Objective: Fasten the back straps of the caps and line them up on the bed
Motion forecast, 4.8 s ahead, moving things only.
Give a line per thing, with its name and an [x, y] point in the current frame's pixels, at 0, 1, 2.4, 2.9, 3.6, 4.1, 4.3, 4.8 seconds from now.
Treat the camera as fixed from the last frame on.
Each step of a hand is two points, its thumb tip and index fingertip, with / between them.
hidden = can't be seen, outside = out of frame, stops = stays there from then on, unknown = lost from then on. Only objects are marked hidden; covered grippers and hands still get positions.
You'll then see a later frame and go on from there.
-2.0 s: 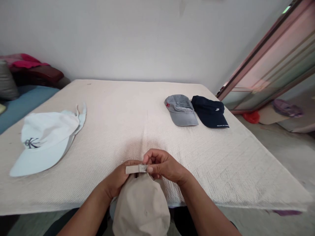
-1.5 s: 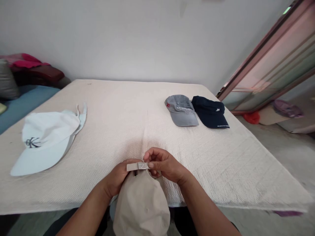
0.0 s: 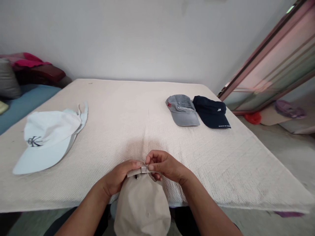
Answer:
beige cap: [143, 205] [142, 208] [143, 211] [143, 200] [147, 175] [130, 157] [138, 136] [157, 105]
left hand: [143, 165]/[151, 173] [139, 169]/[150, 174] [148, 175]/[149, 182] [139, 160]/[144, 170] [131, 157]/[137, 161] unknown
right hand: [149, 168]/[148, 164] [149, 171]/[147, 166] [146, 178]/[146, 172] [149, 162]/[147, 160] [166, 137]/[158, 142] [157, 161]/[145, 151] [159, 136]/[153, 129] [165, 112]/[166, 113]

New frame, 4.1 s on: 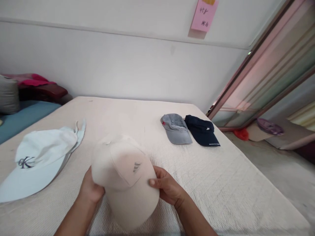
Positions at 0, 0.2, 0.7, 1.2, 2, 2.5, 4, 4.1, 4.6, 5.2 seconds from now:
beige cap: [125, 178] [134, 155] [153, 124] stops
white CK cap: [40, 159] [40, 159] [40, 159] [40, 159] [31, 157] [102, 179] [142, 215] [143, 217] stops
right hand: [152, 183]/[141, 172] [155, 157]/[149, 149] [160, 131]/[161, 132] [127, 157]/[127, 156] [46, 154]/[56, 154] [124, 168]/[125, 163] [150, 169]/[148, 171] [147, 173]/[144, 175] [152, 170]/[153, 180] [153, 180]/[156, 187]

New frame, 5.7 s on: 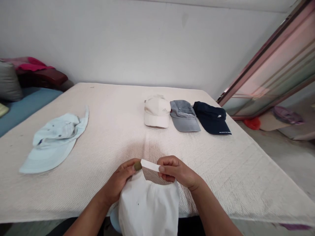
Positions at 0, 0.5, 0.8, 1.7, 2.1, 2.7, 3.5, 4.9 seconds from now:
white CK cap: [149, 205] [148, 208] [148, 209] [149, 211] [148, 214] [148, 214] [149, 212] [150, 214]
left hand: [140, 168]/[144, 168] [142, 169]/[145, 170] [144, 171]/[146, 174] [147, 176]/[146, 181] [148, 176]/[147, 185] [147, 177]/[151, 176] [143, 169]/[149, 177] [148, 182]/[148, 174]
right hand: [158, 169]/[161, 176] [157, 169]/[158, 175] [157, 170]/[155, 174] [153, 173]/[156, 180] [153, 177]/[155, 183] [152, 168]/[147, 167] [152, 167]/[149, 170] [152, 174]/[152, 174]

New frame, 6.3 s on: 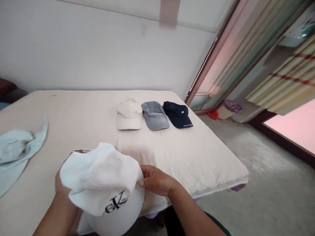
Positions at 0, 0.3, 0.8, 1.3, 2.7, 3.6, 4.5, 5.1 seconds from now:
white CK cap: [105, 187] [144, 170] [201, 151] [203, 150] stops
pale blue cap: [15, 151] [15, 151] [15, 151] [15, 151] outside [57, 228] [85, 213] [99, 209]
left hand: [80, 157]/[82, 154] [115, 149]/[123, 144] [132, 159]/[137, 157] [121, 158]/[123, 157] [56, 186]/[42, 201] [64, 181]/[71, 181] [96, 176]/[105, 168] [106, 172]/[114, 169]
right hand: [141, 185]/[132, 176] [170, 163]/[164, 155] [223, 154]/[218, 151] [196, 149]/[191, 145] [88, 172]/[86, 174] [123, 197]/[121, 186] [141, 179]/[135, 173] [141, 149]/[140, 149]

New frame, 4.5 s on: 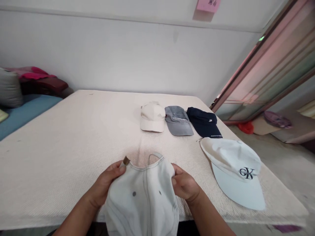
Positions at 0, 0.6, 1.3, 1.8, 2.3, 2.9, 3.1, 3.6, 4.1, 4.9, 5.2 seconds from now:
pale blue cap: [142, 199] [143, 200] [142, 206] [140, 208] [139, 208] [140, 209] stops
left hand: [127, 168]/[134, 163] [135, 167]/[141, 166] [138, 172]/[142, 173] [136, 174]/[139, 177] [136, 175]/[138, 178] [138, 176]/[141, 178] [138, 175]/[143, 173] [138, 174]/[141, 174] [141, 176]/[144, 176] [142, 177]/[143, 181] [141, 175]/[143, 181]
right hand: [171, 182]/[164, 174] [170, 152]/[168, 151] [162, 160]/[163, 161] [153, 166]/[153, 169] [151, 167]/[153, 172] [151, 171]/[151, 174] [151, 170]/[153, 175] [149, 173]/[152, 177] [147, 173]/[147, 177] [146, 174]/[150, 179] [144, 170]/[148, 177]

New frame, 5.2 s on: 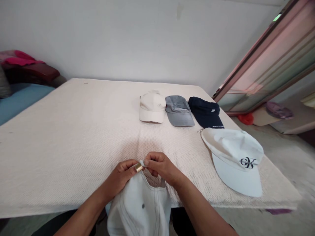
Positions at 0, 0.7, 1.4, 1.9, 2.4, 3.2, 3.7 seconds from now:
left hand: [140, 166]/[142, 172] [140, 169]/[140, 177] [142, 171]/[141, 180] [143, 171]/[148, 179] [136, 169]/[141, 167] [133, 164]/[143, 173] unknown
right hand: [144, 161]/[148, 168] [147, 168]/[150, 172] [145, 172]/[146, 173] [145, 170]/[144, 166] [148, 165]/[151, 170] [144, 171]/[149, 173] [145, 169]/[148, 172]

